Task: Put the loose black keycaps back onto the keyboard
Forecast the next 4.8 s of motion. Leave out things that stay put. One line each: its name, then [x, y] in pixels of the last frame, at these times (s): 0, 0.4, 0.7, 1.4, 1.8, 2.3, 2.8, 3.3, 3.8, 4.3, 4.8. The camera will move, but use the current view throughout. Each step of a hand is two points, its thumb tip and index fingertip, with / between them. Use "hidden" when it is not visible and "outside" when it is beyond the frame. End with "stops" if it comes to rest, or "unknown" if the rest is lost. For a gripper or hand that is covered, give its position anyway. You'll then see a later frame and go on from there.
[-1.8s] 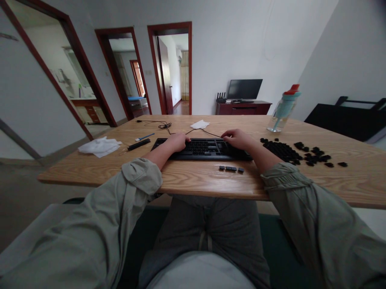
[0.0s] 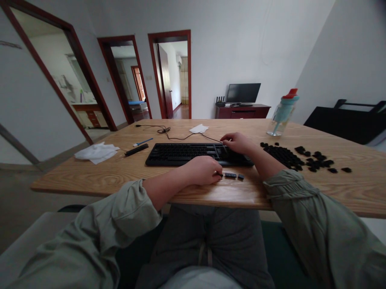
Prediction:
black keycap: [220, 174] [191, 137] [191, 143] stops
left hand: [219, 176]/[220, 178] [192, 139]/[193, 139] [191, 145]/[193, 145] stops

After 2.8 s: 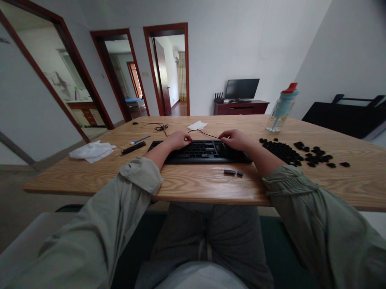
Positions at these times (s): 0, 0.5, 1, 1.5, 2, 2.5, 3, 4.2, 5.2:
black keycap: [227, 172] [227, 172] [227, 172] [227, 172] [227, 172] [227, 172] [227, 172] [227, 172] [212, 167]
black keycap: [233, 173] [233, 173] [233, 173] [233, 173] [233, 173] [233, 173] [233, 173] [233, 173] [218, 166]
left hand: [190, 142]/[192, 142] [189, 144]/[192, 143] [189, 143]/[191, 141] [189, 142]/[190, 141] [190, 143]/[192, 141] [189, 143]/[192, 142] [188, 142]/[192, 142] [182, 141]/[190, 138] [187, 141]/[192, 139]
right hand: [223, 140]/[219, 140] [222, 140]/[219, 140] [222, 140]/[219, 140] [222, 140]/[219, 140] [222, 140]/[219, 140] [222, 140]/[219, 140] [221, 141]/[219, 141] [237, 172]/[230, 168] [217, 170]/[210, 171]

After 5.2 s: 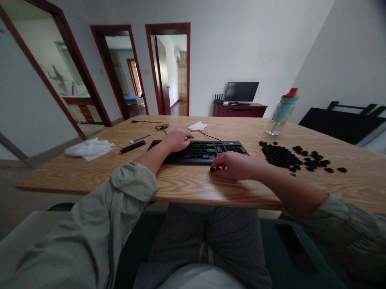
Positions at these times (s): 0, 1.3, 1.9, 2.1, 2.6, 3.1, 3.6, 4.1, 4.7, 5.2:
black keycap: [213, 169] [197, 141] [198, 142] [197, 143] [197, 142] [197, 142] [196, 142] hidden hidden hidden
black keycap: [218, 168] [201, 141] [203, 142] [203, 142] [203, 142] [203, 142] stops
left hand: [188, 141]/[193, 139] [194, 142]/[196, 141] [194, 143]/[196, 141] [194, 143]/[197, 142] [195, 143]/[197, 142] [193, 143]/[197, 142] [188, 145]/[196, 143] [188, 145]/[197, 143] [177, 136]/[185, 132] [180, 136]/[187, 134]
right hand: [219, 172]/[211, 172] [202, 141]/[202, 141] [204, 142]/[201, 142] [204, 143]/[202, 142] [204, 142]/[202, 142] [204, 142]/[202, 142] [202, 142]/[200, 142] stops

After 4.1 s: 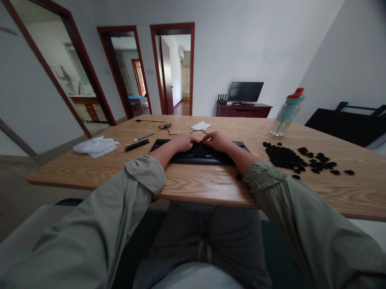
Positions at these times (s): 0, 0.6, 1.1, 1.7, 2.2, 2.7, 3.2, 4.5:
left hand: [191, 144]/[200, 143] [180, 135]/[188, 132] [182, 136]/[189, 133] [182, 136]/[190, 134] [185, 139]/[191, 137] [189, 143]/[195, 142] [191, 144]/[198, 143] [193, 144]/[200, 142]

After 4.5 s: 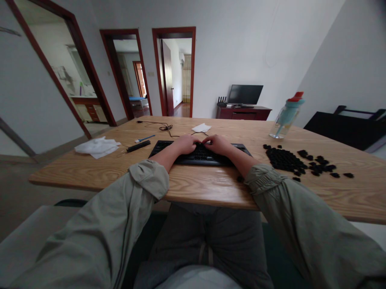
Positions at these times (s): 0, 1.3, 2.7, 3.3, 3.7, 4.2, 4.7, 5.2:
black keycap: [239, 179] [239, 179] [239, 179] [239, 179] [239, 179] [238, 175] [209, 135] [207, 141]
left hand: [194, 145]/[201, 143] [193, 146]/[200, 145] [201, 148]/[202, 147] [202, 146]/[199, 145] [207, 148]/[204, 148] [241, 179]/[235, 177] [205, 138]/[208, 136] [206, 143]/[209, 143]
right hand: [206, 145]/[202, 144] [207, 147]/[202, 145] [232, 133]/[227, 132] [231, 135]/[226, 134] [230, 135]/[226, 134] [230, 135]/[226, 134] [215, 138]/[212, 137] [209, 143]/[207, 143]

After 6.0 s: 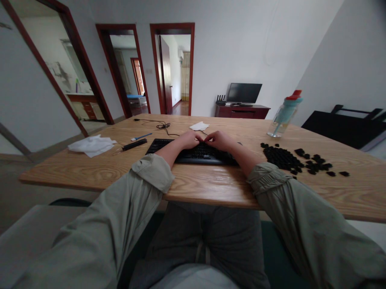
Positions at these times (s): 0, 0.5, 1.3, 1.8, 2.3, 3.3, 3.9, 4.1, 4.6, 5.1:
black keycap: hidden hidden hidden hidden hidden [294, 184] [294, 184] [294, 184] [288, 183] [218, 144]
left hand: [198, 142]/[204, 143] [202, 143]/[205, 142] [204, 142]/[205, 143] [203, 142]/[205, 143] [200, 146]/[203, 146] [176, 246]/[167, 221] [167, 249]/[168, 228] [154, 261]/[158, 241] [164, 261]/[165, 238] [193, 152]/[195, 148]
right hand: [206, 143]/[204, 143] [206, 142]/[204, 142] [207, 142]/[205, 142] [207, 143]/[205, 142] [208, 145]/[205, 144] [237, 238]/[255, 220] [317, 213]/[303, 198] unknown

